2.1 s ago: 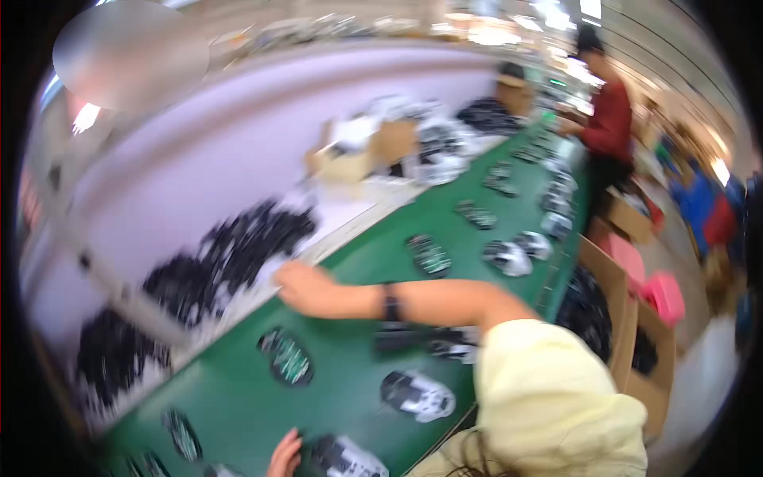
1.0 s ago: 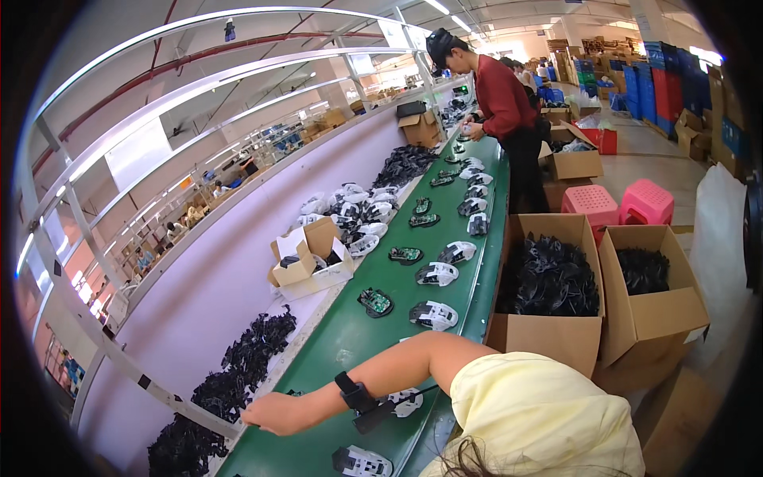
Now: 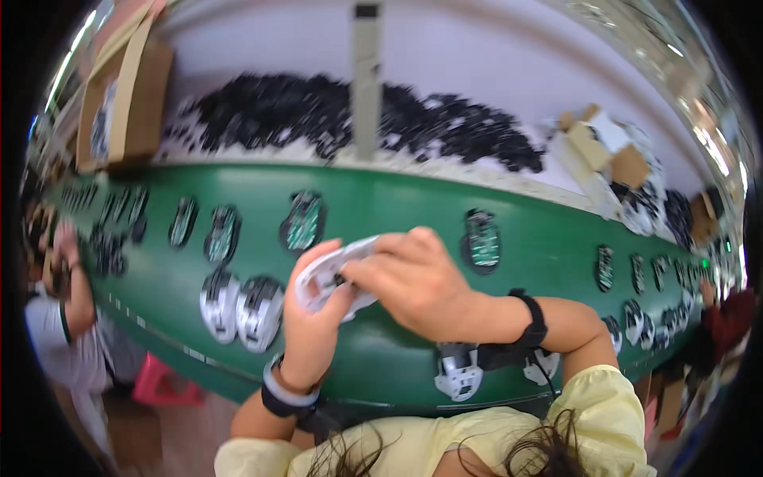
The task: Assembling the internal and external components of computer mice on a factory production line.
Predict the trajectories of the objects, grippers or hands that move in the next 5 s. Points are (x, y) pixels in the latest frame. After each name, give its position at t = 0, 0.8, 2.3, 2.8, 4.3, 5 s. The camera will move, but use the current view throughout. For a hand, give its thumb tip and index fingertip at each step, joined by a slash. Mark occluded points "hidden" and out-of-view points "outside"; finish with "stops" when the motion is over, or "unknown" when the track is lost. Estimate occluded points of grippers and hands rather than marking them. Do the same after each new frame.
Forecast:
white and black mouse top shell: (340, 277) (350, 289) (369, 298) (385, 295) (349, 268) (402, 334)
thin black plastic piece: hidden hidden (382, 217) (378, 252) hidden hidden
left hand: (350, 288)/(332, 243) (336, 290)/(331, 251) (319, 279)/(370, 272) (372, 296)/(383, 269) (356, 289)/(316, 244) (365, 327)/(374, 266)
right hand: (371, 290)/(353, 271) (374, 285)/(346, 239) (403, 218)/(393, 206) (397, 250)/(386, 242) (368, 291)/(356, 245) (472, 204)/(463, 185)

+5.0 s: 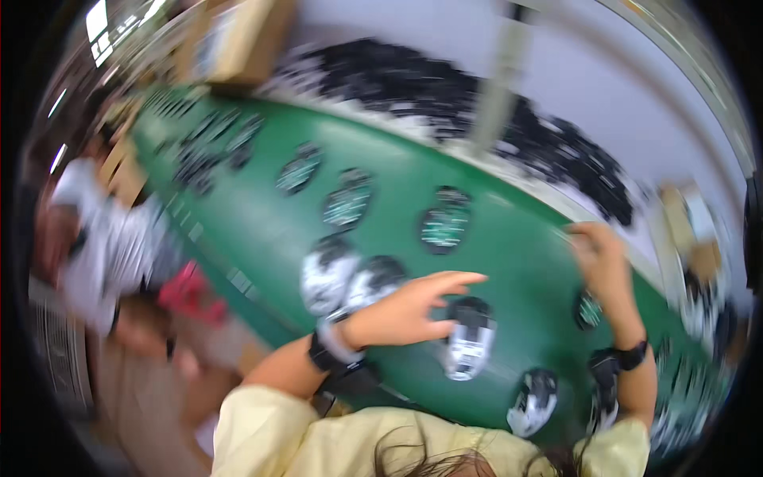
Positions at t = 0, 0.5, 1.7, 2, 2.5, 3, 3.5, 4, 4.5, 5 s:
white and black mouse top shell: (376, 284) (376, 284) (376, 284) (376, 284) (376, 284) (376, 284) (376, 284) (412, 248) (407, 255) (417, 258)
small black plastic button insert: hidden hidden hidden (418, 216) (468, 227) (502, 235) (526, 240) (406, 246) (397, 251) (395, 249)
left hand: (449, 327)/(481, 276) (473, 285)/(490, 260) (477, 215)/(477, 197) (447, 163)/(454, 162) (443, 179)/(432, 173) (421, 236)/(406, 186) (421, 349)/(430, 300) (375, 229)/(411, 198) (398, 260)/(406, 216) (408, 263)/(420, 225)
right hand: (579, 251)/(577, 230) (621, 205)/(620, 192) (461, 225)/(448, 204) (403, 213)/(387, 189) (441, 170)/(456, 139) (493, 195)/(499, 194) (538, 255)/(545, 242) (429, 261)/(437, 246) (419, 268)/(422, 253) (421, 276)/(413, 266)

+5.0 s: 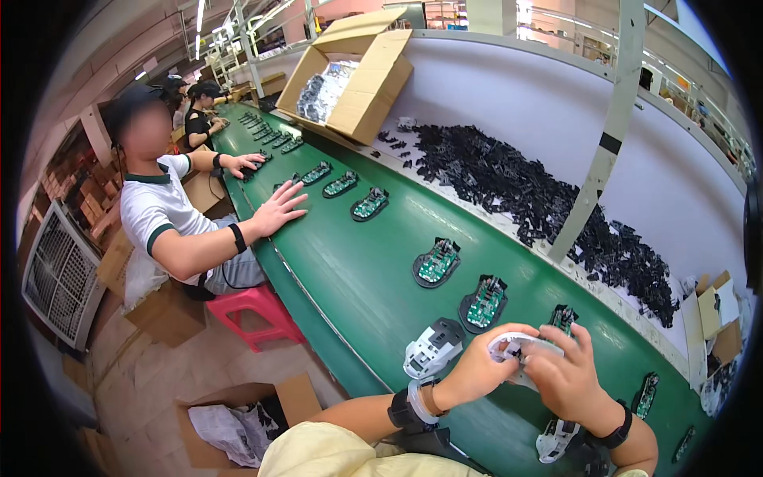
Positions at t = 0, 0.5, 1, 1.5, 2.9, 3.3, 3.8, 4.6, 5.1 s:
white and black mouse top shell: (525, 357) (487, 352) (495, 355) (506, 315) (500, 332) (507, 347) (504, 337) (520, 345) (517, 342)
small black plastic button insert: (514, 349) (498, 347) (507, 359) hidden hidden hidden hidden hidden hidden
thin black plastic piece: hidden hidden hidden hidden hidden (580, 255) (554, 302) hidden hidden
left hand: (519, 361)/(533, 332) (501, 362)/(514, 333) (502, 362)/(513, 331) (485, 337)/(505, 328) (502, 346)/(516, 326) (504, 357)/(516, 342) (503, 342)/(509, 325) (518, 365)/(528, 331) (518, 361)/(524, 323)
right hand: (531, 372)/(532, 365) (526, 382)/(521, 364) (652, 286)/(656, 284) (632, 317)/(631, 318) (581, 250)/(583, 240) (581, 260)/(585, 249) (553, 311)/(554, 303) (528, 359)/(537, 346) (528, 352)/(537, 330)

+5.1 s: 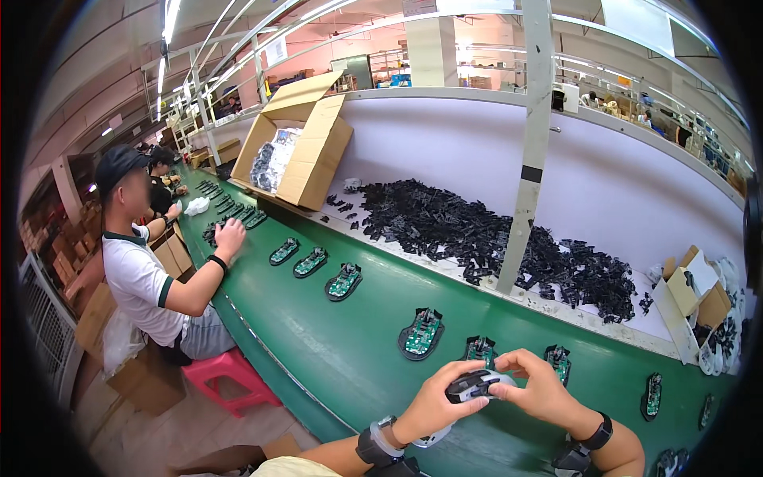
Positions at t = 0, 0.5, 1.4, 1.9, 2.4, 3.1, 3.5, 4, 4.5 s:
white and black mouse top shell: (479, 385) (475, 389) (498, 453) stops
left hand: (484, 402)/(482, 367) (477, 404)/(464, 359) (473, 436)/(492, 403) (484, 393)/(491, 372) (438, 425)/(443, 403) (441, 433)/(432, 406) (427, 430)/(429, 395) (426, 428)/(414, 390) (419, 424)/(397, 390)
right hand: (492, 392)/(497, 370) (483, 403)/(490, 369) (554, 446)/(567, 426) (551, 435)/(562, 415) (526, 443)/(534, 426) (531, 453)/(533, 442) (539, 452)/(537, 445) (543, 452)/(542, 446) (547, 450)/(545, 445)

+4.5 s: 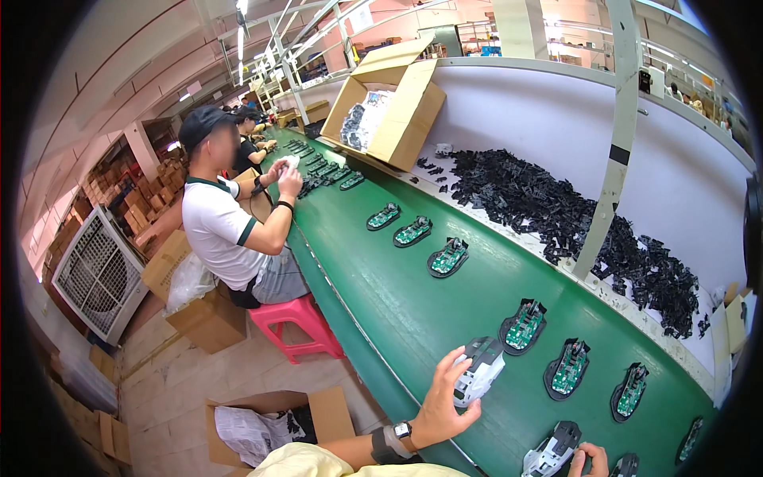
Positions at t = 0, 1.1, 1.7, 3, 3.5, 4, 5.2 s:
white and black mouse top shell: (477, 371) (468, 358) (444, 338) (502, 334) (494, 338) (500, 342) (493, 348)
left hand: (478, 398)/(469, 359) (455, 381)/(443, 336) (418, 341)/(424, 312) (494, 334)/(507, 315) (479, 331)/(497, 315) (486, 327)/(499, 321) (477, 328)/(486, 327)
right hand: (580, 455)/(580, 449) (600, 448)/(605, 439) (586, 446)/(592, 439) (593, 435)/(596, 427) (572, 449)/(577, 437) (696, 322)/(702, 304) (698, 282)/(699, 282)

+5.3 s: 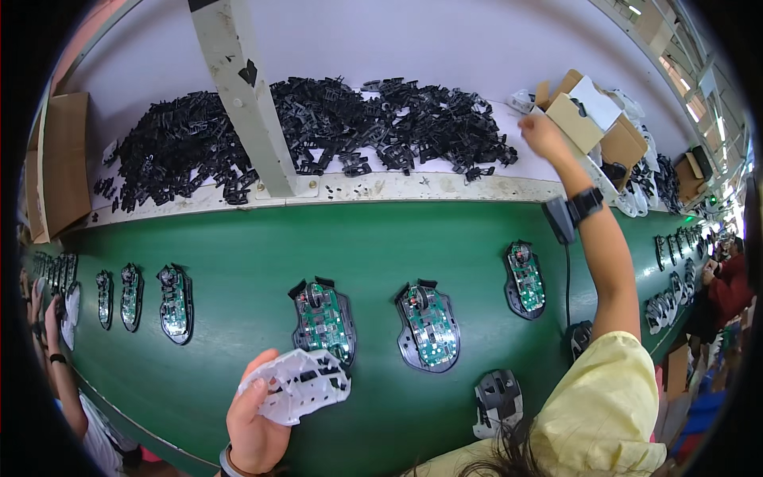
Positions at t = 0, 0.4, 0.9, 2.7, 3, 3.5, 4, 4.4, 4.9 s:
white and black mouse top shell: (296, 385) (295, 376) (287, 373) (271, 368) (280, 367) (302, 379) (283, 376) (240, 372) (249, 381)
small black plastic button insert: hidden (513, 149) (515, 138) (269, 366) (279, 366) (300, 378) (280, 374) (243, 369) hidden
thin black plastic piece: hidden hidden hidden hidden hidden (253, 157) (237, 175) hidden hidden
left hand: (257, 381)/(269, 350) (254, 373)/(270, 339) (250, 375)/(264, 334) (276, 376)/(255, 331) (278, 382)/(258, 331) (302, 390)/(289, 344) (285, 389)/(269, 340) (255, 376)/(235, 330) (263, 386)/(250, 349)
right hand: (523, 128)/(522, 122) (510, 156)/(509, 143) (515, 140)/(511, 130) (316, 372)/(302, 365) (494, 169)/(501, 145) (259, 145)/(240, 118) (250, 143)/(250, 151) (271, 366)/(230, 358) (278, 391)/(251, 390)

